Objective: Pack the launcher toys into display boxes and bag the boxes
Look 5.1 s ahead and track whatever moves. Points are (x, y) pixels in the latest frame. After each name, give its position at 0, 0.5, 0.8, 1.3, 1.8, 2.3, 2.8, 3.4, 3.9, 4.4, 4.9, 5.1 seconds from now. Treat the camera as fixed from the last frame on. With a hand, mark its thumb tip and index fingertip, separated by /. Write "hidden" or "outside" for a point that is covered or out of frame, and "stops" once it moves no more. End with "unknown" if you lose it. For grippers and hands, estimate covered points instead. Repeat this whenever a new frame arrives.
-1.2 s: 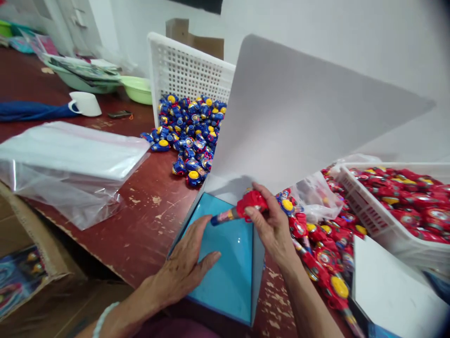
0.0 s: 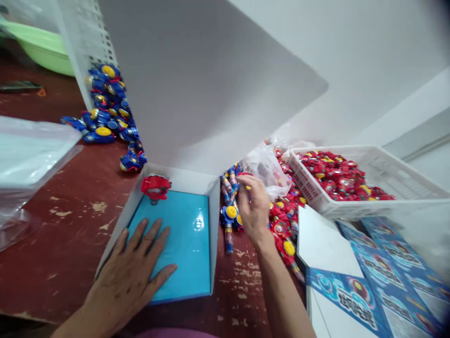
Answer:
red launcher toy: hidden (273, 209) (261, 216) (207, 251) (203, 181) (190, 185) (190, 188) (185, 196) stops
red launcher toy: hidden hidden hidden hidden hidden hidden hidden hidden (286, 235) (242, 266) (223, 196) (215, 198)
left hand: (172, 264)/(170, 232) (165, 266)/(173, 237) (176, 262)/(183, 227) (174, 259)/(181, 290) (139, 196)/(120, 168) (152, 181)/(144, 158) (157, 184)/(153, 164) (157, 186)/(150, 164) (201, 257)/(216, 231) (206, 237)/(207, 254) (184, 198)/(189, 183) (187, 199)/(191, 182)
right hand: (241, 189)/(234, 181) (259, 205)/(265, 202) unknown

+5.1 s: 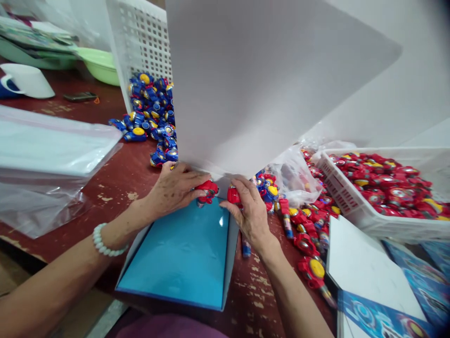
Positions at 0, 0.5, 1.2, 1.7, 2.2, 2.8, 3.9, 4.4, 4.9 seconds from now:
blue launcher toy: hidden hidden (258, 228) (297, 255) (336, 262) (245, 220) (229, 217) stops
blue launcher toy: (250, 219) (250, 219) (250, 219) (243, 222) (266, 226) (153, 193) (136, 187) (176, 203) (180, 206)
left hand: (206, 194)/(210, 178) (204, 192)/(208, 177) (207, 194)/(216, 180) (262, 231)/(262, 223) (272, 239)/(278, 216) (169, 190)/(162, 172) (152, 190)/(148, 174) (182, 212)/(185, 199) unknown
right hand: (221, 203)/(229, 179) (220, 206)/(229, 182) (257, 235)/(257, 216) (318, 255)/(293, 252) (337, 257)/(347, 248) (240, 228)/(241, 202) (225, 223)/(229, 198) (227, 223)/(229, 199) (303, 256)/(315, 244)

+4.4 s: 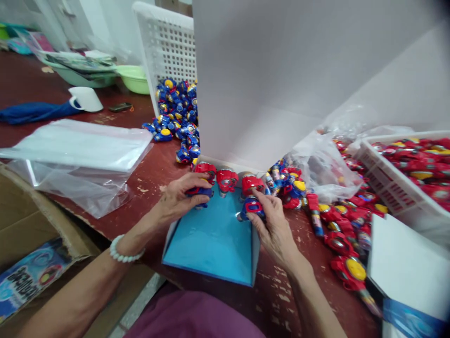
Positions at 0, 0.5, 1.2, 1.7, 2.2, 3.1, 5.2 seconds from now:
red launcher toy: (352, 271) (345, 264) (284, 265) (203, 199) (227, 202) (222, 204) (226, 198)
blue launcher toy: hidden hidden hidden (299, 181) (296, 194) (283, 238) (189, 218)
right hand: (247, 213)/(249, 191) (334, 253)/(348, 242) (317, 243)/(307, 209) (296, 185)/(305, 173) unknown

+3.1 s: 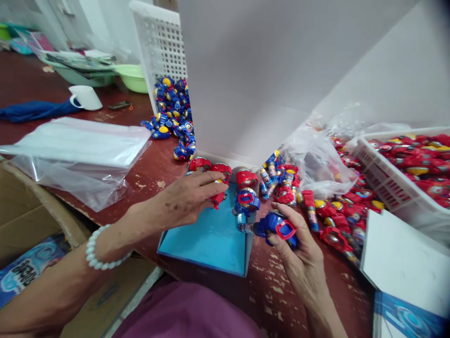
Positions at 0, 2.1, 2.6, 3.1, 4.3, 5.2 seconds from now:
blue launcher toy: (276, 228) (186, 208) (194, 202) stops
red launcher toy: hidden hidden (291, 191) (321, 206) (215, 229) (206, 224)
blue launcher toy: hidden hidden hidden hidden (301, 188) (303, 225)
left hand: (217, 199)/(231, 194) (173, 204)/(181, 183) (183, 205)/(192, 183) (257, 265)/(267, 223) (222, 245)/(218, 211) unknown
right hand: (270, 231)/(279, 207) (177, 218)/(175, 197) (292, 195)/(290, 181) (312, 220)/(325, 207) (299, 195)/(292, 187) (303, 227)/(309, 212)

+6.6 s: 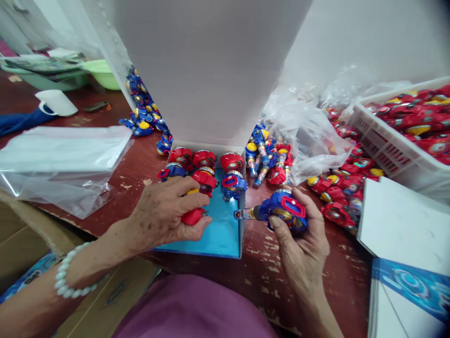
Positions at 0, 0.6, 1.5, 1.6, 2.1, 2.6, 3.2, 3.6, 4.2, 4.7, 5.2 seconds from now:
blue launcher toy: (283, 210) (243, 208) (225, 204) (230, 205) (226, 208) stops
red launcher toy: (277, 176) (277, 176) (277, 176) (277, 176) (277, 173) (258, 300) (118, 250) (111, 237) (157, 240) (146, 250) (171, 244)
blue launcher toy: hidden hidden hidden hidden hidden hidden (267, 171) (279, 182) (266, 229) (258, 251) (242, 255)
left hand: (205, 210)/(206, 203) (196, 202)/(207, 181) (192, 197)/(203, 181) (193, 198)/(203, 180) (184, 199)/(191, 181) (222, 305)/(237, 247) (96, 264)/(140, 228) (113, 248)/(133, 200) (187, 238)/(179, 216) (178, 240)/(169, 222) (189, 251)/(177, 210)
right hand: (270, 216)/(293, 191) (237, 220)/(245, 190) (226, 220)/(226, 192) (238, 210)/(239, 185) (275, 181)/(276, 175) (280, 300)/(263, 261) (256, 168)/(271, 163) (275, 186)/(280, 177) (253, 234)/(274, 203) (244, 261)/(265, 229) (236, 265)/(249, 234)

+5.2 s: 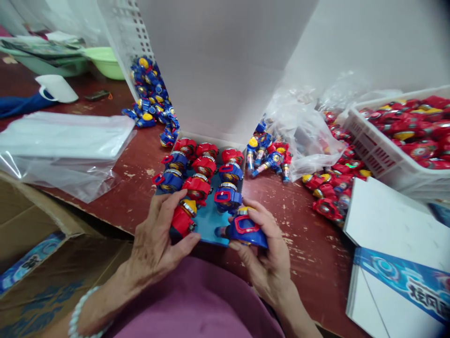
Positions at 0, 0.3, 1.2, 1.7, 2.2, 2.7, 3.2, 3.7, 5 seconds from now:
blue launcher toy: (245, 229) (237, 227) (218, 225) (218, 225) (218, 225) hidden hidden hidden hidden
blue launcher toy: hidden hidden (273, 155) (253, 158) (188, 169) (160, 202) (168, 210) (160, 209) (168, 222)
left hand: (195, 230)/(184, 194) (164, 240)/(155, 206) (169, 231)/(155, 205) (200, 231)/(195, 201) (169, 235)/(160, 183) (153, 210)/(163, 192) (158, 216)/(171, 199) (177, 231)/(181, 216) (176, 240)/(159, 202)
right hand: (237, 241)/(251, 212) (228, 243)/(236, 211) (269, 156)/(287, 151) unknown

